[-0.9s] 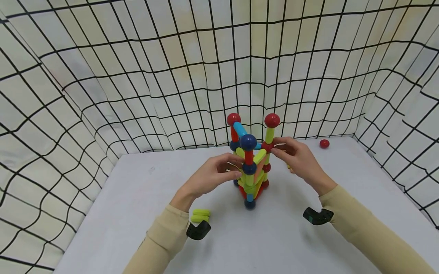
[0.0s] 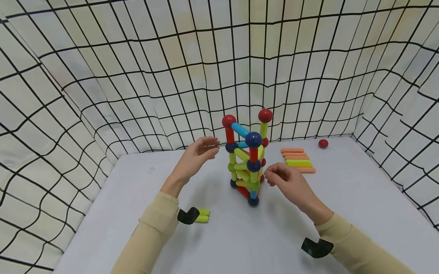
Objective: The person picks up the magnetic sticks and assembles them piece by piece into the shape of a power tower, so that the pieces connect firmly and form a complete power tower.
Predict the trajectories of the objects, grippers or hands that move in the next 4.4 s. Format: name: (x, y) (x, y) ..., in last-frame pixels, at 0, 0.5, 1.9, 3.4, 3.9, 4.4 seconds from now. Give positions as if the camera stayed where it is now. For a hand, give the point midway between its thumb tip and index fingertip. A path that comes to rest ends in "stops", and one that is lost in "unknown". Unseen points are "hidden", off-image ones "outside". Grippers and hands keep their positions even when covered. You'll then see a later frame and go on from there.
short lime green stick: (202, 212) (202, 212) (238, 222) (258, 127) stops
left hand: (211, 146) (222, 136) (221, 139) (214, 123) (241, 128) (224, 125)
right hand: (255, 175) (219, 210) (228, 220) (250, 128) (250, 130) (254, 142)

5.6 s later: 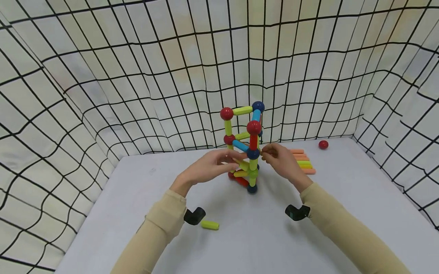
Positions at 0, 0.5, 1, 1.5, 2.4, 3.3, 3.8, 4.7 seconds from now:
short lime green stick: (242, 110) (242, 110) (230, 115) (234, 120) (234, 120) (233, 118) (234, 118) (239, 119)
short lime green stick: (210, 225) (210, 225) (210, 225) (210, 225) (239, 216) (254, 120) (253, 118) (252, 111)
left hand: (230, 161) (221, 138) (222, 151) (232, 155) (229, 139) (233, 129) (236, 129) (219, 137)
right hand: (254, 155) (239, 189) (244, 175) (210, 218) (231, 216) (247, 120) (245, 120) (251, 147)

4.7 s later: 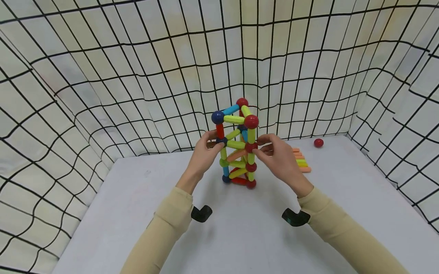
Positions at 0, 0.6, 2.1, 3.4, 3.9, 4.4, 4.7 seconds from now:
short lime green stick: (234, 119) (240, 118) (240, 118) (241, 118) (235, 120) (218, 119) (218, 119)
short lime green stick: (246, 111) (238, 109) (238, 109) (238, 109) (243, 111) (237, 121) (237, 121)
long orange stick: (305, 170) (305, 170) (242, 134) (240, 132) (234, 133) hidden hidden
left hand: (214, 138) (210, 130) (217, 124) (224, 148) (213, 141) (201, 126) (208, 125)
right hand: (246, 147) (274, 153) (237, 132) (252, 134) (248, 147) (255, 162) (286, 162)

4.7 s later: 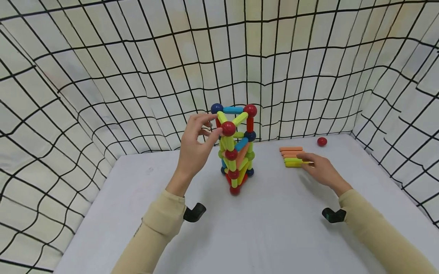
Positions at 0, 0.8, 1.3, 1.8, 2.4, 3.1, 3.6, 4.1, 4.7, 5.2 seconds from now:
short lime green stick: (222, 117) (220, 114) (221, 114) (221, 114) (222, 116) (222, 114) (230, 111) stops
short lime green stick: (240, 119) (240, 119) (240, 119) (240, 119) (240, 119) (237, 120) (221, 120) (221, 120) hidden hidden
long yellow stick: (295, 164) (277, 162) (247, 135) (239, 135) (237, 135) (235, 135) (214, 127) hidden hidden hidden
long lime green stick: (294, 161) (294, 161) (294, 161) (294, 161) (294, 161) (294, 161) (294, 161) (294, 161) (292, 163) (277, 164)
left hand: (211, 123) (224, 127) (224, 126) (224, 127) (220, 128) (215, 150) (206, 135) (209, 122) (224, 128) (224, 127)
right hand: (289, 160) (269, 163) (240, 136) (234, 134) (239, 131) (247, 139) (239, 159) (285, 144) (287, 162) (271, 165)

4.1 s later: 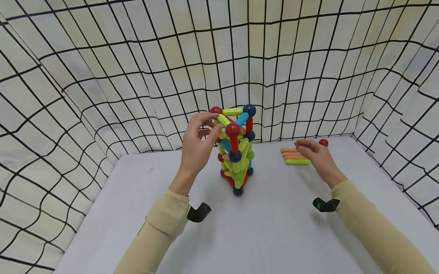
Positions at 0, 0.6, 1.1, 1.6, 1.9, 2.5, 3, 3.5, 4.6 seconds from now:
long lime green stick: (297, 162) (294, 163) (280, 164) (250, 134) (245, 134) (243, 134) (243, 134) (238, 135) (234, 138)
left hand: (212, 122) (227, 129) (227, 128) (227, 127) (226, 128) (225, 128) (219, 150) (217, 153) (207, 141)
right hand: (287, 145) (288, 164) (272, 166) (242, 137) (235, 135) (233, 137) (248, 132) (245, 141) (285, 158)

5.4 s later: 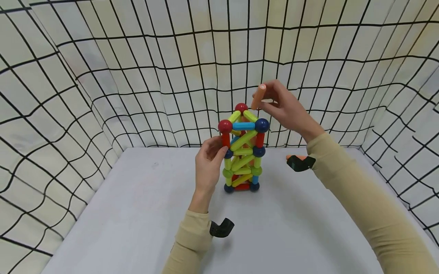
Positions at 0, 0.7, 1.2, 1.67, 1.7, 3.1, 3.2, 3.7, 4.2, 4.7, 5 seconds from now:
short lime green stick: (235, 116) (235, 116) (235, 116) (235, 116) (235, 116) (235, 118) (235, 118) (235, 118) (242, 119) stops
long lime green stick: (244, 140) (244, 140) (244, 140) (244, 140) (244, 140) (245, 141) (245, 141) (245, 141) (260, 136) stops
long orange stick: (259, 97) (243, 95) stops
long orange stick: (305, 163) (305, 163) (305, 163) (305, 163) (305, 163) (261, 101) (260, 101) (258, 102) (266, 93) stops
left hand: (216, 143) (216, 143) (218, 145) (217, 140) (216, 138) (218, 127) unknown
right hand: (250, 101) (235, 97) (257, 113) (292, 159) (293, 160) (253, 114) (252, 114) (252, 119) (260, 109) (285, 146) (290, 163)

